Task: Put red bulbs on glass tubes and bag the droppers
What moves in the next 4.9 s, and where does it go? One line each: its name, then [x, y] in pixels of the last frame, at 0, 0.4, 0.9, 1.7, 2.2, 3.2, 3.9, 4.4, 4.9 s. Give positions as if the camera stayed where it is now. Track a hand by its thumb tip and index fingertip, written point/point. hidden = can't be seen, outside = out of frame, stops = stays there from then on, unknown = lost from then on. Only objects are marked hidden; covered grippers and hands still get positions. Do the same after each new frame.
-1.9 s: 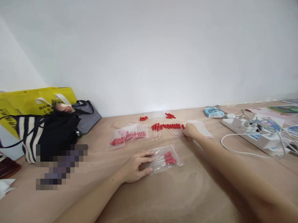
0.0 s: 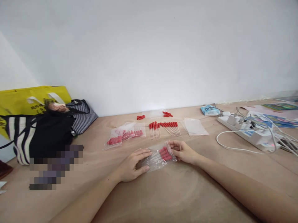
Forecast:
clear zip bag: [159, 157] [160, 156] [160, 157] [160, 156] [159, 157] [160, 159] [137, 137] [134, 127] [132, 132]
glass dropper with red bulb: [178, 128] [178, 128] [175, 133] [168, 144] [160, 150] hidden hidden hidden hidden
left hand: [149, 168]/[154, 154] [149, 168]/[154, 156] [149, 169]/[154, 157] [148, 168]/[154, 153] [149, 168]/[154, 153] [157, 183]/[158, 156] [128, 130]/[128, 129] [125, 124]/[132, 123] [130, 144]/[136, 145]
right hand: [166, 151]/[164, 149] [180, 132]/[179, 131] unknown

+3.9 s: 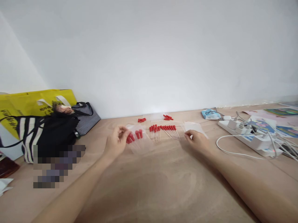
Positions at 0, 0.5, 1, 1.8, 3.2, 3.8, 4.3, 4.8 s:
clear zip bag: [137, 139] [135, 129] [133, 133] stops
clear zip bag: hidden hidden [194, 128] [177, 132] [157, 165] [156, 160] stops
glass dropper with red bulb: hidden hidden hidden hidden [177, 132] [177, 132] [176, 130] [172, 138]
left hand: [129, 131]/[129, 131] [126, 126]/[133, 125] [131, 146]/[136, 147] [142, 149]/[145, 147] [149, 175]/[158, 157] [152, 170]/[153, 151] stops
right hand: [186, 137]/[185, 137] [188, 136]/[192, 136] [189, 135]/[192, 136] [179, 138]/[178, 141] [172, 181]/[164, 168] [171, 166]/[167, 165] [172, 128]/[173, 127] unknown

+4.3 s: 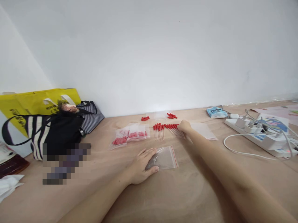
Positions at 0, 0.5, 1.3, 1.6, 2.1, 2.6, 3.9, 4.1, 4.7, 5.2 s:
glass dropper with red bulb: [180, 128] [177, 136] [168, 157] [167, 159] stops
glass dropper with red bulb: hidden hidden [180, 130] [180, 130] [180, 130] [180, 129] [166, 157] stops
glass dropper with red bulb: hidden hidden hidden hidden hidden hidden [178, 130] [178, 129] [189, 135] [185, 142]
left hand: [157, 168]/[159, 151] [158, 167]/[159, 151] [161, 167]/[159, 146] [153, 172]/[154, 153] [153, 173]/[156, 156] [154, 174]/[157, 158] [154, 172]/[156, 154] [154, 173]/[157, 158] [154, 173]/[157, 158] [154, 171]/[156, 153]

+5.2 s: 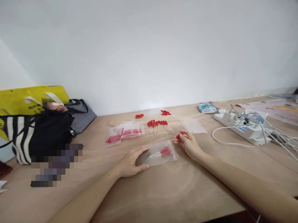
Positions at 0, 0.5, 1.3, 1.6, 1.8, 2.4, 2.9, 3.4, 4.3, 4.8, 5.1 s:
glass dropper with red bulb: [177, 137] [163, 148] hidden hidden hidden hidden hidden hidden hidden hidden hidden
glass dropper with red bulb: [169, 126] [169, 126] [168, 126] [169, 125] [176, 128] [175, 138] [164, 146] [161, 150] hidden hidden hidden
glass dropper with red bulb: hidden hidden hidden hidden hidden hidden [168, 126] [168, 126] [178, 130] [185, 133] [171, 141]
left hand: [148, 166]/[150, 149] [148, 166]/[151, 149] [148, 167]/[155, 158] [149, 167]/[155, 158] [149, 167]/[153, 151] [148, 166]/[151, 148] [148, 166]/[151, 148] [148, 166]/[150, 147] [147, 166]/[155, 156] [148, 165]/[152, 148] [148, 165]/[152, 148]
right hand: [178, 134]/[181, 132] [169, 143]/[167, 142] [167, 127]/[168, 126] [168, 125]/[169, 122] [175, 128]/[178, 120] [177, 134]/[179, 133] [168, 142]/[168, 144] [166, 144]/[167, 148] unknown

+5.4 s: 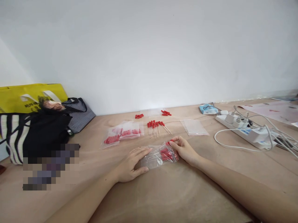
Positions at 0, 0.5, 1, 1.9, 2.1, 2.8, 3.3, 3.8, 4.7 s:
clear zip bag: [160, 155] [160, 156] [160, 155] [160, 155] [160, 156] [164, 158] [175, 145] [177, 124] [177, 126]
right hand: [169, 141]/[172, 142] [164, 146]/[164, 147] [167, 152]/[162, 147] [168, 152]/[164, 147] [168, 154]/[163, 149] [168, 146]/[171, 147] [183, 132]/[185, 133] [180, 123]/[180, 126] [195, 129]/[203, 131]

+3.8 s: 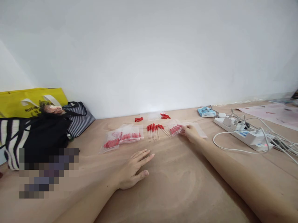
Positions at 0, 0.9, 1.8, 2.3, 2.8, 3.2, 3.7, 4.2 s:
clear zip bag: hidden [194, 130] [163, 157] [160, 168] [160, 168] [161, 165] stops
glass dropper with red bulb: hidden [164, 130] [164, 130] [164, 130] [162, 124] [183, 141] [181, 143] [176, 147]
right hand: [179, 126]/[180, 129] [194, 132]/[202, 134] [165, 143]/[164, 146] [165, 132]/[164, 132] [163, 126]/[165, 129] [178, 141]/[183, 129] [177, 140]/[181, 134] [177, 141]/[177, 142]

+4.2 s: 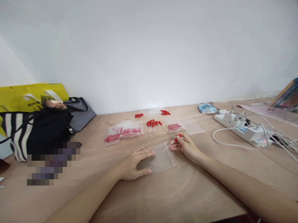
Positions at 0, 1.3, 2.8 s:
glass dropper with red bulb: [174, 141] [158, 158] [160, 154]
glass dropper with red bulb: [162, 126] [162, 126] [176, 137]
left hand: [151, 173]/[157, 153] [148, 167]/[154, 158] [146, 166]/[153, 155]
right hand: [175, 136]/[176, 137] [169, 154]/[170, 156] [176, 135]/[179, 130]

